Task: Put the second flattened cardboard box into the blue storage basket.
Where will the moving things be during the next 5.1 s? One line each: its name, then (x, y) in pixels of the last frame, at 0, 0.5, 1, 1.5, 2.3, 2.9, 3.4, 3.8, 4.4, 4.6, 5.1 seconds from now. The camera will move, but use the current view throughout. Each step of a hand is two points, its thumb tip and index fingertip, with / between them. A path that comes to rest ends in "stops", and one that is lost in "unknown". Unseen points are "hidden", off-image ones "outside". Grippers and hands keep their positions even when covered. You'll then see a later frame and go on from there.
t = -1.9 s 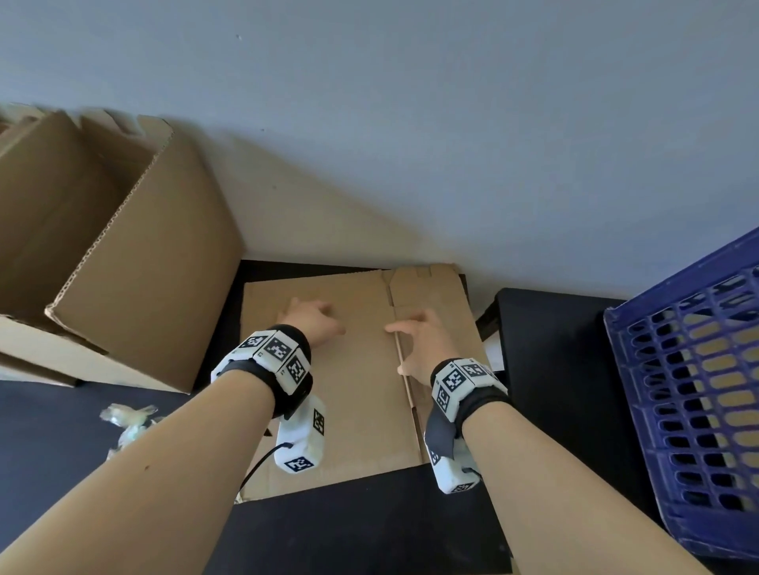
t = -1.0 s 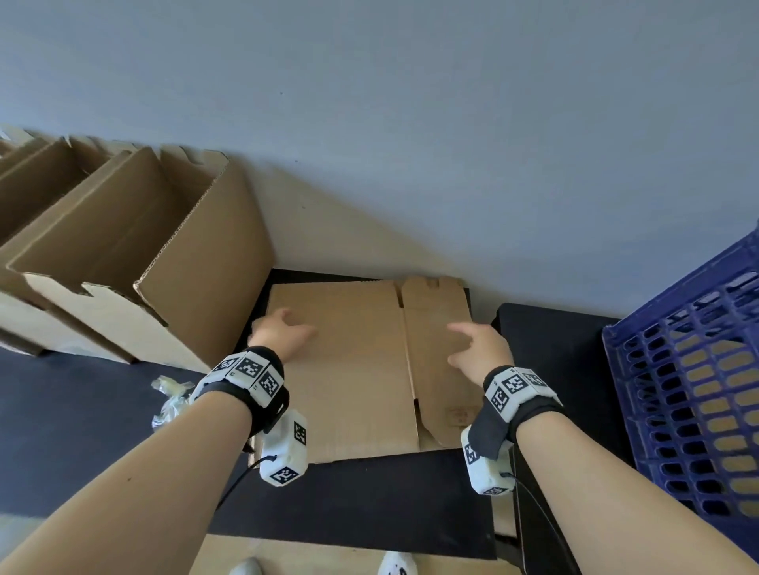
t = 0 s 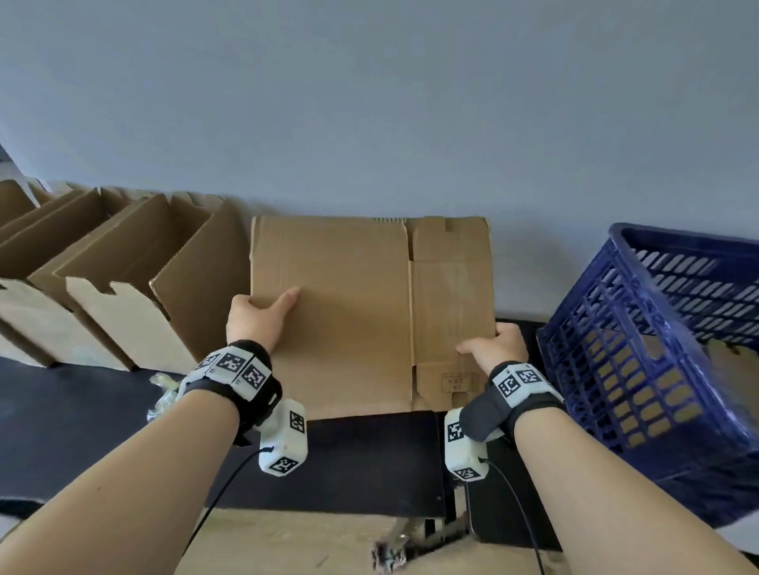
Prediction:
flattened brown cardboard box: (372, 317) (472, 262) outside outside outside (740, 406) (747, 410) (744, 408) outside stops
left hand: (295, 285)/(261, 296) (329, 207)/(294, 227) (630, 135)/(537, 179) outside (703, 327)/(639, 314) (640, 364)/(576, 329) (635, 369)/(586, 347) (630, 368)/(587, 346) (660, 325)/(624, 314) (743, 274)/(701, 252) outside
right hand: (455, 348)/(473, 336) (599, 317)/(639, 278) outside outside outside outside outside outside outside outside outside

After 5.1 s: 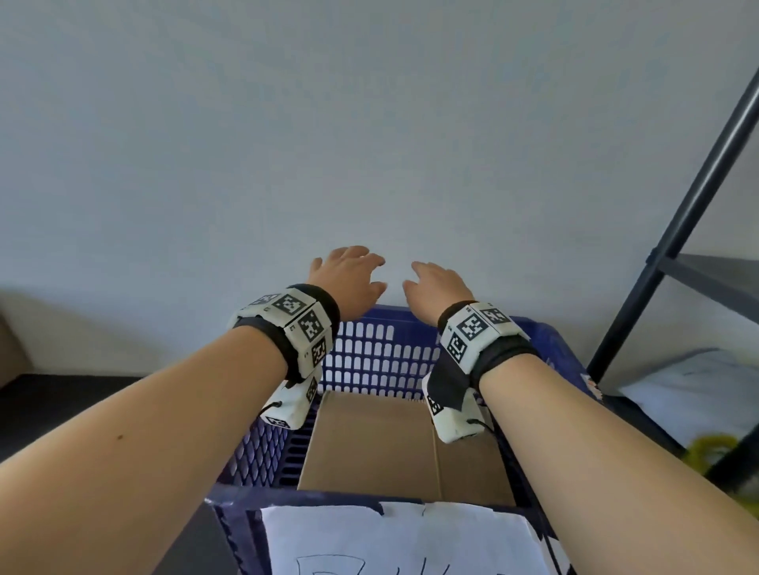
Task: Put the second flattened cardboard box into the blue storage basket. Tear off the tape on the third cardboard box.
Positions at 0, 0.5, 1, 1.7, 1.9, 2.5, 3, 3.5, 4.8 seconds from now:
brown cardboard box with notched flaps: (9, 350) (9, 350) (9, 350) (9, 350) (9, 350) outside outside outside outside
left hand: (384, 276)/(383, 251) (201, 296)/(209, 268) outside outside outside outside outside outside outside
right hand: (406, 278)/(412, 263) (229, 298)/(238, 275) outside outside outside outside outside outside outside/(3, 321)

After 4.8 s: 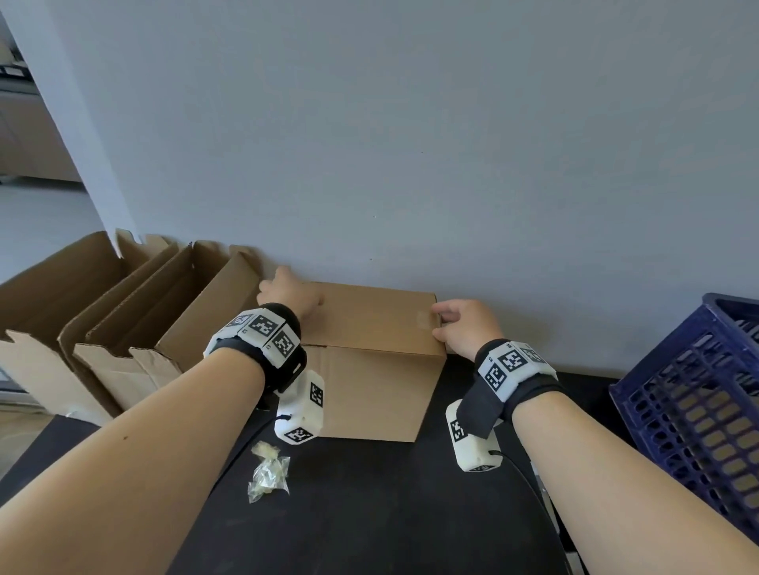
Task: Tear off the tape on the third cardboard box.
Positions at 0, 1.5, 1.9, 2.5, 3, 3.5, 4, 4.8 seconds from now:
brown cardboard box with notched flaps: (356, 356) (372, 362) stops
left hand: (319, 294)/(285, 268) (399, 317)/(402, 295) stops
right hand: (436, 335)/(429, 308) (436, 330)/(417, 307) (432, 327)/(415, 308) (435, 328)/(410, 314) (440, 331)/(415, 320) (424, 316)/(411, 301) (422, 312)/(407, 316) (429, 313)/(410, 314)

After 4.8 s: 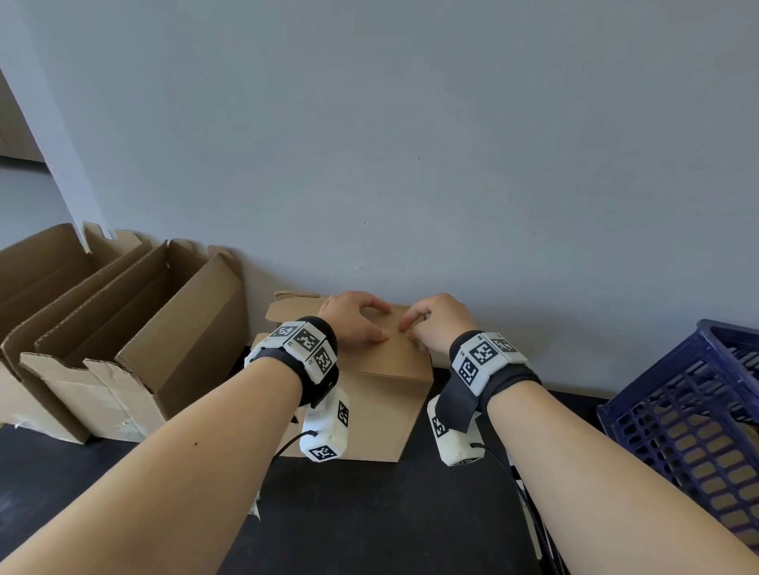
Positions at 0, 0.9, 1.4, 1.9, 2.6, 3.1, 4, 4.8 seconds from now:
right hand: (418, 330)/(398, 331) (399, 320)/(421, 337) (399, 334)/(410, 342) (410, 331)/(413, 341) (400, 336)/(411, 344) (427, 309)/(431, 331) (420, 336)/(425, 338) (413, 336)/(421, 341)

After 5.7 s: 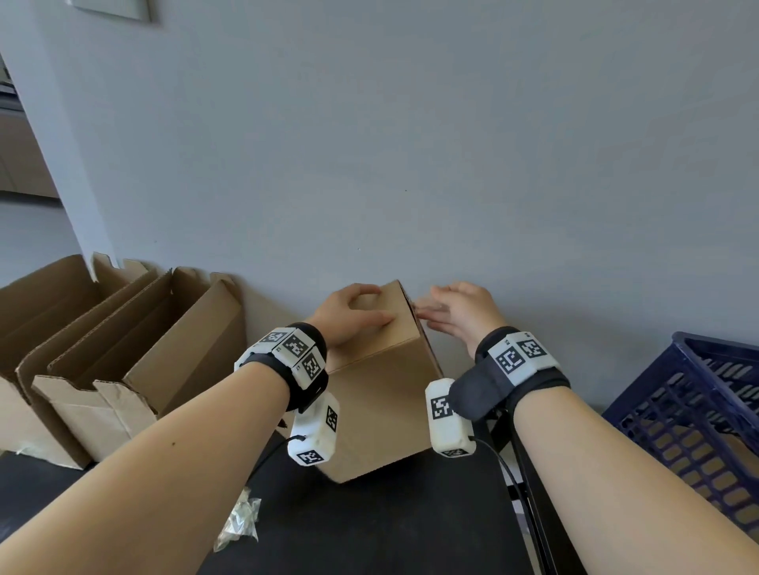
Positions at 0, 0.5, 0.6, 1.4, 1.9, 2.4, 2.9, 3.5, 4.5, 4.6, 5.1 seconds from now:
brown cardboard box with notched flaps: (368, 385) (381, 391) (379, 392) (386, 393) (396, 391) (389, 393) (388, 392) (391, 392) (398, 391) stops
strip of clear packing tape: (415, 311) (408, 299) (405, 301) (370, 326) (374, 334) (360, 346) (366, 346) (375, 346) (423, 342) (441, 342) (398, 352)
left hand: (393, 313)/(384, 289) (404, 321)/(402, 298) (403, 325)/(401, 301) (351, 351)/(355, 328) (368, 370)/(361, 320) (364, 371)/(359, 324) (366, 369)/(357, 319) stops
right hand: (431, 288)/(435, 289) (418, 285)/(417, 290) (418, 287)/(417, 292) (374, 318)/(376, 315) (382, 329)/(378, 326) (361, 345)/(349, 332) (358, 330)/(372, 341) (369, 342)/(374, 340) (460, 326)/(439, 326) (479, 321)/(460, 319) (412, 336)/(400, 339)

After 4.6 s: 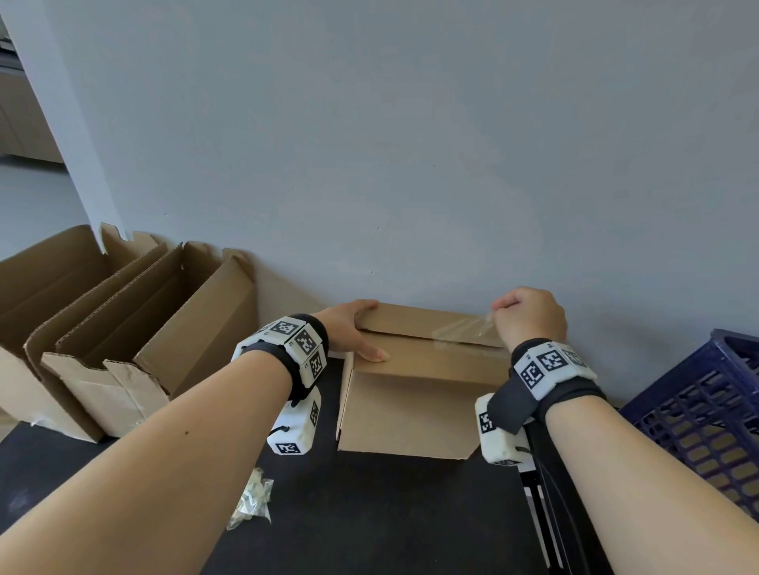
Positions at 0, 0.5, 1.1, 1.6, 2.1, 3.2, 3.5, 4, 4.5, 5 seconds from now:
brown cardboard box with notched flaps: (421, 379) (421, 382) (415, 388) (452, 397) (458, 396) (461, 393) (463, 394) (461, 393) (459, 394) (449, 390)
strip of clear packing tape: (465, 331) (420, 340) (440, 348) (474, 339) (496, 341) (521, 344) (559, 348) (536, 359) (537, 352) (531, 353)
left hand: (384, 357)/(373, 303) (385, 356)/(372, 303) (405, 355)/(409, 297) (464, 392)/(453, 319) (464, 394)/(454, 319) (482, 400)/(483, 324) (481, 401)/(485, 324) (481, 401)/(485, 323) (481, 399)/(489, 323) (523, 404)/(516, 324)
right hand: (507, 311)/(487, 308) (436, 324)/(421, 327) (430, 335)/(440, 317) (479, 338)/(482, 323) (514, 331)/(502, 328) (535, 334)/(531, 339) (583, 330)/(583, 326) (531, 350)/(536, 364) (533, 358)/(530, 349) (548, 361)/(548, 354)

